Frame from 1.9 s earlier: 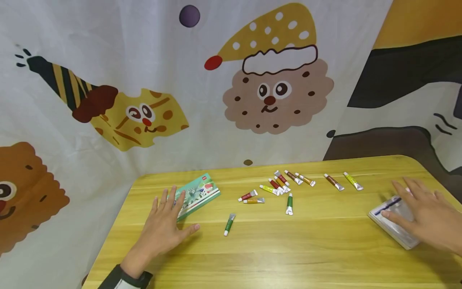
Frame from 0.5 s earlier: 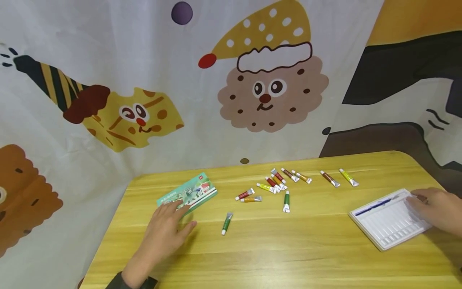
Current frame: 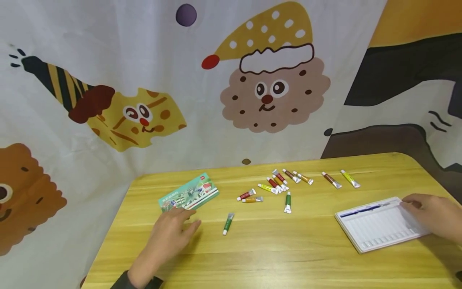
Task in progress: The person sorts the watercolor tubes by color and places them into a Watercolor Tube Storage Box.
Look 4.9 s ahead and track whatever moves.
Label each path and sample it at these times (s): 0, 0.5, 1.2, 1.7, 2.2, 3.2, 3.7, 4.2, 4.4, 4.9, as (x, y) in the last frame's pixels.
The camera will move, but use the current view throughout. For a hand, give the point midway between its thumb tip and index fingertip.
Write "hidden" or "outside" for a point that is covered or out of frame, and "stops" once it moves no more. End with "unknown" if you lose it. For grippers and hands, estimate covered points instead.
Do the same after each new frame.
white plastic paint tray: (380, 224) (359, 226) (334, 232) (316, 235) (299, 238) (280, 240) stops
left hand: (200, 219) (210, 222) (224, 226) (232, 231) (240, 233) (242, 243) (243, 236) (227, 221) (229, 227) (228, 231)
right hand: (413, 204) (390, 210) (363, 215) (347, 220) (330, 224) (309, 225) unknown

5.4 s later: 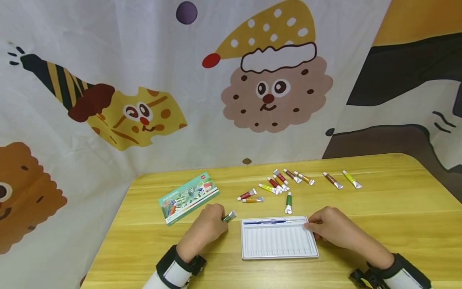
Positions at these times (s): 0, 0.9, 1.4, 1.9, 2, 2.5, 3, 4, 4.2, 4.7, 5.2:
green paint tube: (227, 218) (243, 233) (246, 237) (247, 235) (247, 235) (248, 237) (249, 241) stops
left hand: (225, 227) (238, 243) (243, 249) (244, 249) (245, 249) (248, 249) (248, 245) (249, 247) (249, 247) (247, 240) (245, 230)
right hand: (309, 230) (309, 230) (309, 230) (309, 229) (309, 229) (309, 229) (309, 229) (308, 227) (308, 227) (307, 211) (293, 205)

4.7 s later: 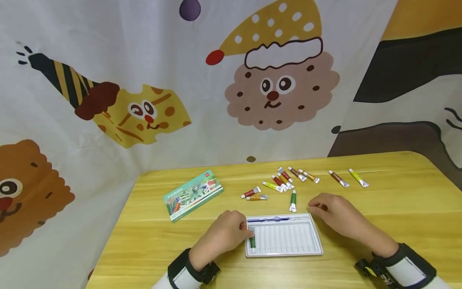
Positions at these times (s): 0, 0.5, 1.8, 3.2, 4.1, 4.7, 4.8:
green paint tube: (293, 201) (293, 202) (268, 207) (253, 228) (255, 238) stops
left hand: (251, 238) (249, 228) (270, 206) (257, 221) (256, 236) stops
right hand: (312, 210) (297, 203) (274, 212) (319, 226) (318, 231) stops

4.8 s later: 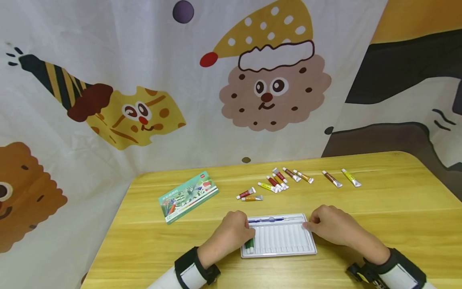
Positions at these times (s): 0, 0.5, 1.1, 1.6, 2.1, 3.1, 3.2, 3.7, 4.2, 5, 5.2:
red paint tube: (245, 193) (245, 193) (245, 193) (245, 193) (245, 193) (244, 191) (243, 190) (240, 189) (243, 210) (250, 239) (254, 242)
left hand: (252, 236) (253, 248) (251, 247) (251, 242) (250, 201) (244, 197) (244, 196) (244, 195) (250, 216) (253, 240) (254, 239)

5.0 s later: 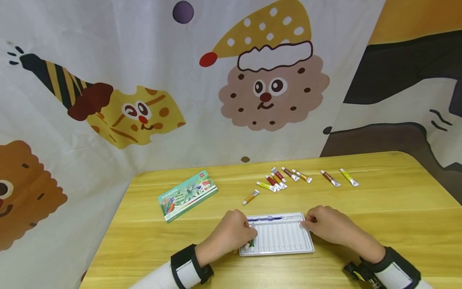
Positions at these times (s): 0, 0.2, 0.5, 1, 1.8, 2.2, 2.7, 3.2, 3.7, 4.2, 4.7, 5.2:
red paint tube: (272, 182) (272, 182) (272, 182) (272, 182) (272, 182) (272, 182) (272, 182) (272, 182) (272, 182) (270, 182) (267, 182) (263, 206)
left hand: (251, 238) (253, 237) (255, 237) (257, 239) (256, 244) (256, 244) (256, 244) (256, 244) (249, 234) (245, 222) (249, 204) (261, 207)
right hand: (310, 229) (310, 229) (309, 229) (309, 229) (310, 229) (310, 228) (310, 229) (295, 204) (278, 185) (279, 190) (274, 188) (271, 207)

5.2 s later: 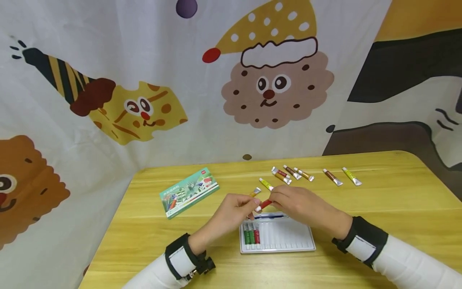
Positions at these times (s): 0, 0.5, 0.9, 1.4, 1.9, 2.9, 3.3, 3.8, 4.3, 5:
red paint tube: (266, 204) (262, 214) (260, 223) (259, 232) (259, 238) stops
left hand: (263, 206) (269, 215) (267, 223) (264, 233) (262, 238) (263, 237) (262, 237) (261, 242) stops
right hand: (274, 205) (272, 209) (298, 209) (316, 226) (314, 229) (315, 230) (314, 231) (313, 230) (313, 230) (292, 174)

